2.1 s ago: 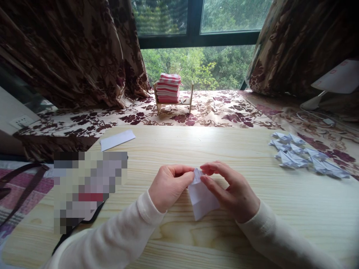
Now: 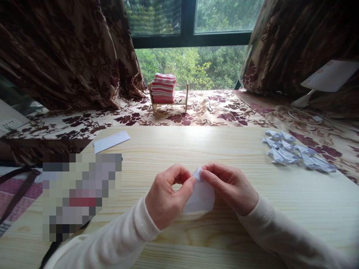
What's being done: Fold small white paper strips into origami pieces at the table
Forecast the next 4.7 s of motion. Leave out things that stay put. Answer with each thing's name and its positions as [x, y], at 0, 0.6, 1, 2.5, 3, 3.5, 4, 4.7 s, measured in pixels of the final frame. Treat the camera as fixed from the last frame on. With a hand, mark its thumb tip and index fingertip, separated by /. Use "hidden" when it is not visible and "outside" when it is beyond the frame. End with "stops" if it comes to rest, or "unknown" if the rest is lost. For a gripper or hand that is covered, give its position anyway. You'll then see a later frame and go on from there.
white lined origami paper: [200, 194] [200, 192] [197, 194] [194, 204] [192, 191] [207, 200] [194, 149] [202, 158]
left hand: [195, 179]/[192, 186] [196, 181]/[191, 180] [194, 182]/[198, 190] [195, 176]/[194, 184] [189, 166]/[186, 173] [197, 181]/[194, 188] [179, 156]/[178, 161] [203, 177]/[199, 184]
right hand: [200, 173]/[199, 181] [201, 172]/[201, 180] [199, 174]/[199, 182] [195, 181]/[199, 192] [205, 169]/[206, 179] [200, 180]/[200, 186] [204, 167]/[204, 175] [198, 173]/[198, 177]

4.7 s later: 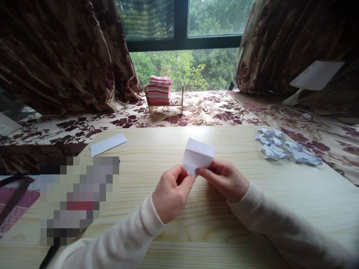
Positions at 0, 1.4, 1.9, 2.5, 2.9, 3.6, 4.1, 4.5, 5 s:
white lined origami paper: [197, 156] [197, 155] [201, 188] [195, 193] [192, 194] [191, 194] [191, 195] [191, 194] [192, 199]
left hand: [198, 175]/[195, 181] [181, 157]/[183, 160] [188, 191]/[192, 177] [184, 195]/[189, 192] [184, 196]/[190, 192] [184, 193]/[191, 190] [184, 195]/[191, 191] [184, 194]/[190, 191] [184, 197]/[190, 195]
right hand: [194, 171]/[194, 175] [197, 168]/[196, 174] [202, 180]/[196, 164] [199, 183]/[194, 185] [199, 186]/[195, 191] [197, 190]/[196, 199] [196, 191]/[193, 197] [195, 194]/[194, 200] [198, 201]/[190, 198]

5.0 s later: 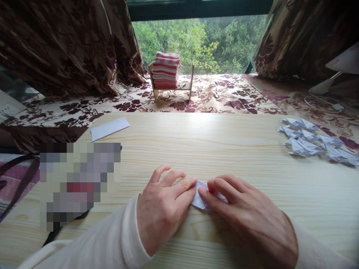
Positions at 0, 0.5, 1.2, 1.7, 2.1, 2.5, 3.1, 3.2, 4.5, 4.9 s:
white lined origami paper: [202, 195] [203, 197] [202, 197] [208, 196] [206, 196] [205, 198] [207, 198] [207, 200] [210, 160] [206, 168]
left hand: [193, 194]/[200, 190] [193, 198]/[199, 194] [196, 199]/[203, 190] [194, 199]/[202, 193] [194, 202]/[201, 195] [195, 199]/[204, 186] [194, 182]/[195, 180] [195, 186]/[197, 185] [208, 156]/[208, 164] [201, 161]/[202, 175]
right hand: [210, 199]/[199, 193] [213, 203]/[204, 196] [209, 196]/[202, 186] [236, 210]/[221, 194] [233, 202]/[219, 193] [219, 201]/[213, 198] [239, 206]/[227, 197] [238, 206]/[227, 198] [213, 156]/[211, 164] [207, 163]/[203, 161]

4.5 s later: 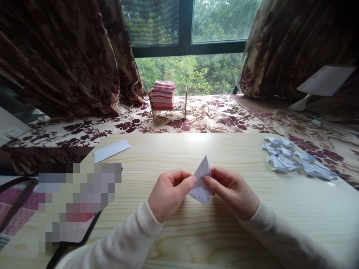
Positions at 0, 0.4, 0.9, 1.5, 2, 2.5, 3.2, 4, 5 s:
white lined origami paper: [201, 182] [198, 189] [197, 195] [195, 195] [201, 194] [197, 197] [195, 195] [195, 194] [201, 186]
left hand: [199, 179]/[200, 185] [194, 183]/[195, 196] [192, 182]/[193, 195] [192, 184]/[192, 191] [195, 184]/[195, 193] [193, 182]/[194, 192] [196, 185]/[199, 192] [198, 192]/[203, 192] [199, 185]/[198, 190]
right hand: [203, 179]/[202, 185] [199, 185]/[195, 183] [202, 188]/[191, 184] [201, 192]/[185, 185] [199, 179]/[194, 186] [201, 184]/[193, 185] [202, 189]/[191, 187] [201, 191]/[191, 190] [202, 180]/[202, 186]

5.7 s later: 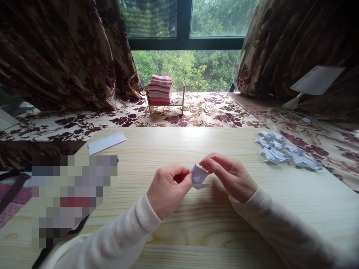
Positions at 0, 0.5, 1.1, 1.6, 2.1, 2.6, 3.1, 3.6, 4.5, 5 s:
white lined origami paper: [199, 176] [203, 184] [196, 170] [198, 170] [201, 172] [200, 173] [199, 173] [198, 170] stops
left hand: [193, 175]/[196, 179] [196, 179]/[201, 188] [191, 169]/[191, 178] [195, 173]/[192, 185] [199, 175]/[196, 188] [199, 177]/[195, 191] [189, 175]/[191, 182] [187, 172]/[186, 177] [188, 172]/[187, 176] [191, 172]/[189, 176]
right hand: [204, 160]/[201, 169] [199, 171]/[201, 180] [201, 166]/[199, 175] [199, 169]/[199, 173] [200, 165]/[200, 172] [200, 164]/[201, 175] [200, 165]/[201, 176] [200, 162]/[197, 171] stops

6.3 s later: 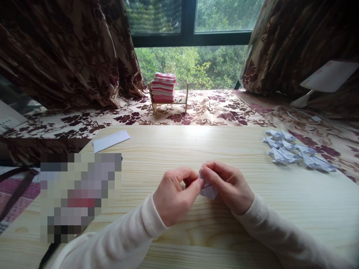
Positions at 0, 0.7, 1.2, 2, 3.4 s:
white lined origami paper: [208, 185] [208, 180] [201, 186] [206, 177] [201, 193]
left hand: [203, 181]/[202, 193] [203, 178]/[197, 188] [202, 174]/[197, 179] [204, 179]/[198, 191] [194, 178]/[194, 189]
right hand: [201, 170]/[202, 179] [208, 162]/[205, 179] [200, 174]/[201, 183] [206, 168]/[206, 177] [202, 177]/[205, 186]

